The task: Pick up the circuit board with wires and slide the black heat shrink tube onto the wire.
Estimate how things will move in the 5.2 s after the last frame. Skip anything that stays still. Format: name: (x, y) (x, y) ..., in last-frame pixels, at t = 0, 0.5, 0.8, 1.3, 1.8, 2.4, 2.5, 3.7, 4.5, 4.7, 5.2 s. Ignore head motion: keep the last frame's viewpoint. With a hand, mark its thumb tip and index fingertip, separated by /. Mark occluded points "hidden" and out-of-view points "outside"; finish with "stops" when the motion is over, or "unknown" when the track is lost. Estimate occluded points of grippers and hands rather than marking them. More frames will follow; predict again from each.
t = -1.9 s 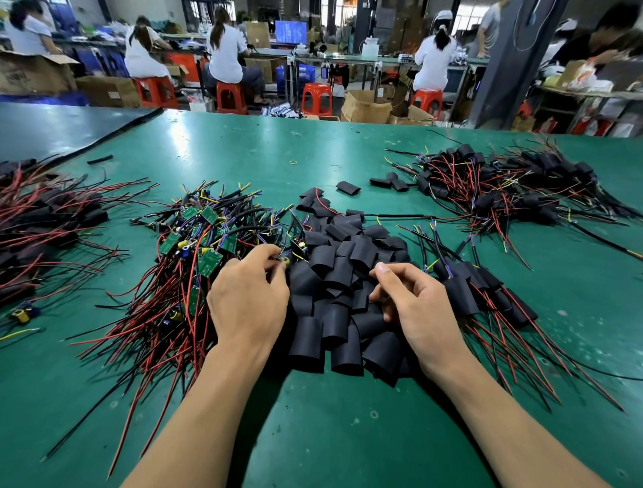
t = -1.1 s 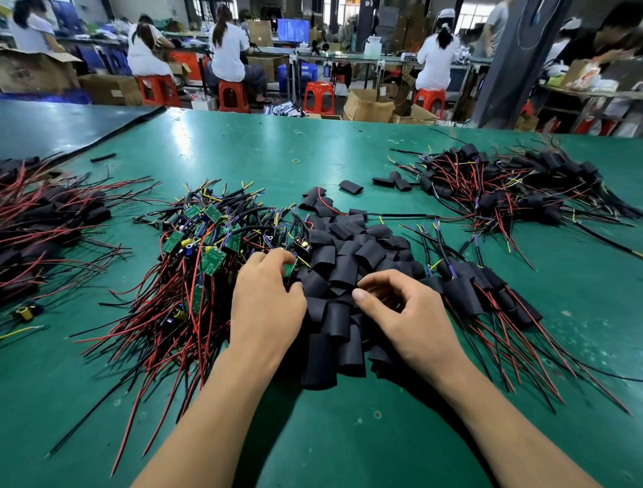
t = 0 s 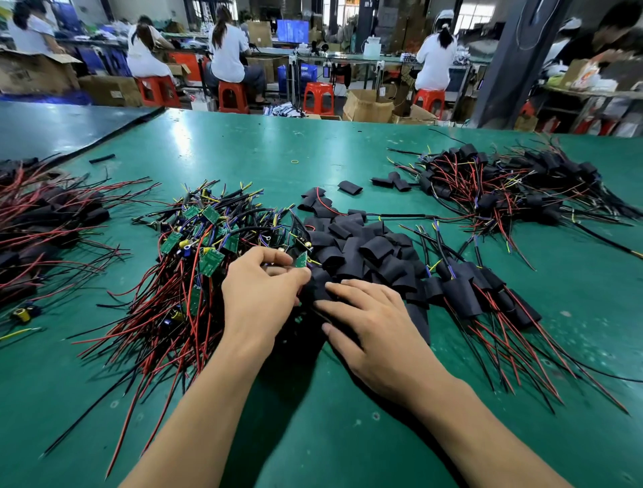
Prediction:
green circuit board with wires: (300, 261) (325, 259) (342, 258) (342, 276) (343, 265) (298, 246) (299, 247) (327, 254) (314, 257) (321, 256) (360, 253)
black heat shrink tube: hidden hidden hidden hidden hidden (337, 322) (339, 317) (392, 259) (423, 242) (415, 243) (393, 249)
left hand: (308, 270)/(295, 264) (327, 263)/(339, 262) (318, 257)/(326, 283) (342, 256)/(345, 283) (329, 251)/(336, 252) (282, 236)/(288, 242) (284, 238)/(289, 243) (316, 246)/(320, 247) (306, 247)/(310, 251) (312, 247)/(316, 249) (351, 260)/(358, 252)
right hand: (322, 328)/(316, 299) (340, 301)/(342, 271) (381, 264)/(374, 253) (408, 268)/(397, 269) (439, 248)/(428, 254) (332, 352)/(335, 297) (334, 344)/(337, 294) (382, 266)/(389, 244) (432, 245)/(426, 239) (423, 246)/(421, 239) (399, 255)/(403, 242)

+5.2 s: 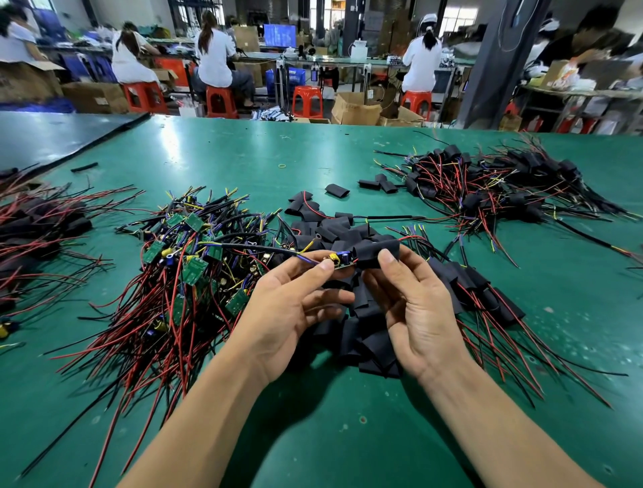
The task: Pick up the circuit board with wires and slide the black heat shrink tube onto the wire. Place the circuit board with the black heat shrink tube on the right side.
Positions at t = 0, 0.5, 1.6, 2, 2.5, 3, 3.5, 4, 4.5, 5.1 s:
green circuit board with wires: (342, 259) (344, 261) (352, 267) (346, 273) (385, 245) (424, 260) (457, 274) stops
black heat shrink tube: (376, 253) (370, 255) (358, 266) (350, 272) (385, 245) (423, 260) (457, 274) stops
green circuit board with wires: hidden hidden hidden hidden hidden (289, 252) (289, 252) (289, 252) (292, 252) (308, 190)
left hand: (334, 266)/(340, 256) (336, 268)/(344, 261) (340, 274)/(346, 260) (333, 283)/(334, 267) (324, 263)/(323, 259) (273, 276)/(267, 256) (297, 284)/(297, 271) (301, 283)/(307, 277) (283, 281)/(290, 274) (288, 276)/(285, 266)
right hand: (382, 258)/(386, 245) (379, 260)/(378, 245) (381, 253)/(357, 251) (373, 259)/(350, 258) (392, 251)/(370, 254) (466, 250)/(433, 250) (385, 260)/(378, 264) (326, 279)/(322, 277) (281, 253)/(291, 238) (305, 185)/(307, 191)

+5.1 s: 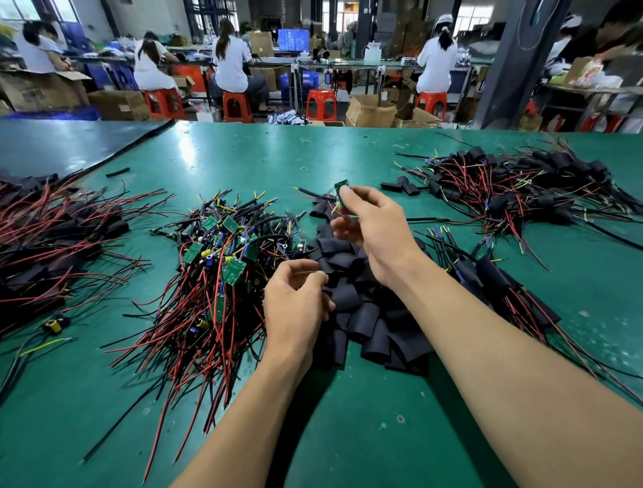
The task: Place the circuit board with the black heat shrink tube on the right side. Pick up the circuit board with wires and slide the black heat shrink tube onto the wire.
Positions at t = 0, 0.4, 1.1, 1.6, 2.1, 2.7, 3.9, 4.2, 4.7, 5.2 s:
green circuit board with wires: (343, 193) (343, 207) (366, 281) (390, 277) (382, 294) (311, 274) (315, 282) (318, 283) (316, 278) (316, 273)
black heat shrink tube: hidden hidden hidden hidden hidden hidden hidden hidden (418, 254) (413, 266)
left hand: (321, 276)/(318, 267) (315, 261)/(327, 256) (367, 281)/(375, 271) (383, 294)/(388, 280) (395, 297)/(373, 281) (327, 260)/(324, 263) (329, 269)/(324, 272) (330, 271)/(324, 275) (328, 263)/(313, 266) (323, 259)/(303, 267)
right hand: (339, 188)/(341, 194) (345, 209)/(344, 207) (374, 277)/(380, 262) (400, 259)/(406, 245) (380, 270)/(383, 255) (402, 284)/(403, 275) (376, 297)/(362, 261) (374, 296)/(363, 271) (432, 252)/(428, 250) (423, 270)/(430, 267)

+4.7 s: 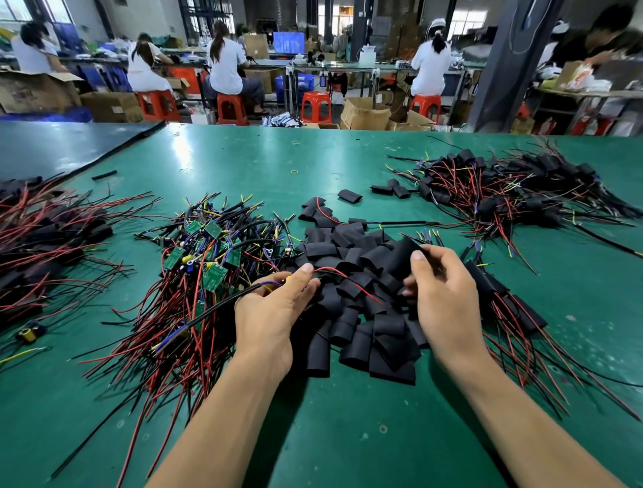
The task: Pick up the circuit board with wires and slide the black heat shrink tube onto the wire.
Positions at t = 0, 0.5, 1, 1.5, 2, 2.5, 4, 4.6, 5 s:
green circuit board with wires: (298, 283) (298, 278) (297, 277) (296, 277) (297, 276) (308, 285) (339, 279) (331, 271) (346, 269)
black heat shrink tube: (403, 258) (398, 270) (397, 272) (393, 266) (394, 270) (378, 264) (393, 257) (385, 281) (380, 270)
left hand: (311, 268)/(296, 271) (306, 264)/(285, 272) (303, 261)/(283, 261) (302, 261)/(281, 263) (303, 262)/(281, 267) (324, 272)/(299, 278) (338, 266)/(346, 284) (325, 259)/(328, 269) (337, 261)/(342, 269)
right hand: (417, 256)/(413, 254) (408, 274)/(415, 271) (402, 276)/(394, 270) (406, 272)/(410, 271) (407, 275)/(415, 274) (383, 271)/(390, 260) (409, 254)/(393, 250) (386, 269)/(385, 278) (382, 272)/(378, 266)

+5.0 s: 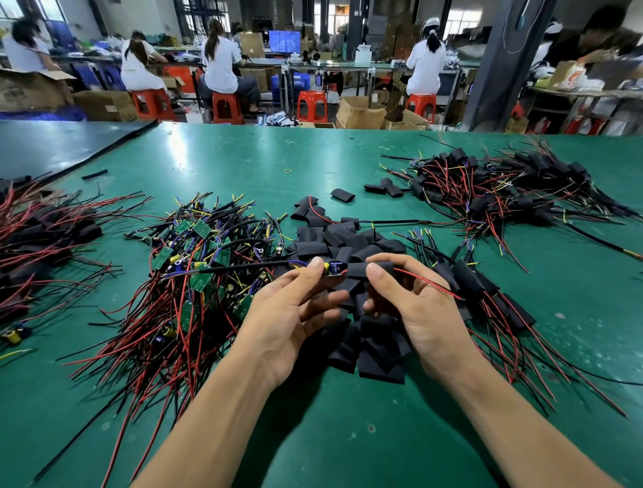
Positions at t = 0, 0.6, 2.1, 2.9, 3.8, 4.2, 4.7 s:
green circuit board with wires: (334, 269) (337, 270) (338, 267) (352, 275) (353, 272) (352, 268) (358, 275)
left hand: (325, 261)/(330, 269) (331, 261)/(340, 274) (329, 266)/(336, 265) (345, 269)/(349, 281) (345, 274)/(348, 277) (340, 274)/(340, 276) (349, 280)/(344, 286)
right hand: (369, 272)/(366, 266) (361, 271)/(359, 267) (379, 263)/(362, 261) (362, 275)/(364, 266) (359, 273)/(355, 267) (383, 260)/(362, 261) (373, 262)/(354, 286)

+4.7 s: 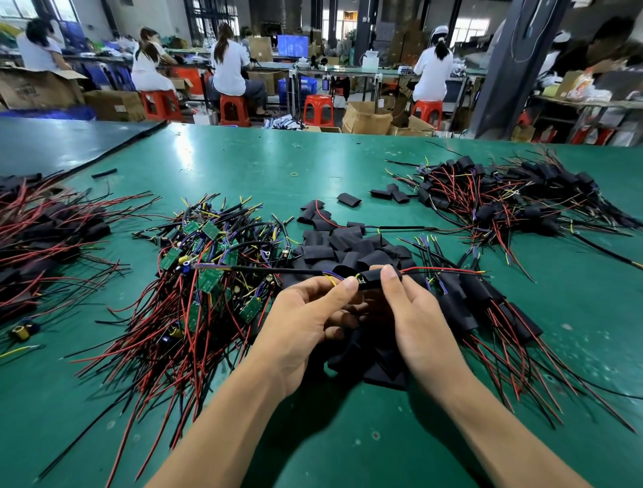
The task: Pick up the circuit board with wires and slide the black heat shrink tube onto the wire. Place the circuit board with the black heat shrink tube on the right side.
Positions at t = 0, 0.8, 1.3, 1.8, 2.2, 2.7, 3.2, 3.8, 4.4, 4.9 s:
green circuit board with wires: (366, 280) (369, 277) (365, 279) (357, 284) (454, 275) (446, 278) stops
black heat shrink tube: (378, 278) (373, 274) (367, 278) (360, 285) (454, 275) (446, 278) stops
green circuit board with wires: hidden hidden hidden hidden hidden hidden hidden (298, 249) (328, 290) (341, 281)
left hand: (357, 285)/(352, 291) (359, 285)/(370, 267) (353, 292)/(361, 273) (336, 274)/(338, 263) (290, 280)/(297, 270) (281, 292)/(278, 275) (287, 298)/(290, 256) (303, 271)/(297, 246) (339, 291)/(332, 279) (341, 284)/(347, 257)
right hand: (381, 268)/(361, 291) (388, 259)/(355, 265) (377, 269)/(348, 269) (373, 280)/(348, 290) (469, 268)/(422, 267) (470, 265)/(401, 266) (458, 259)/(393, 267) (413, 253)/(375, 266) (385, 290)/(383, 286) (378, 295)/(378, 300)

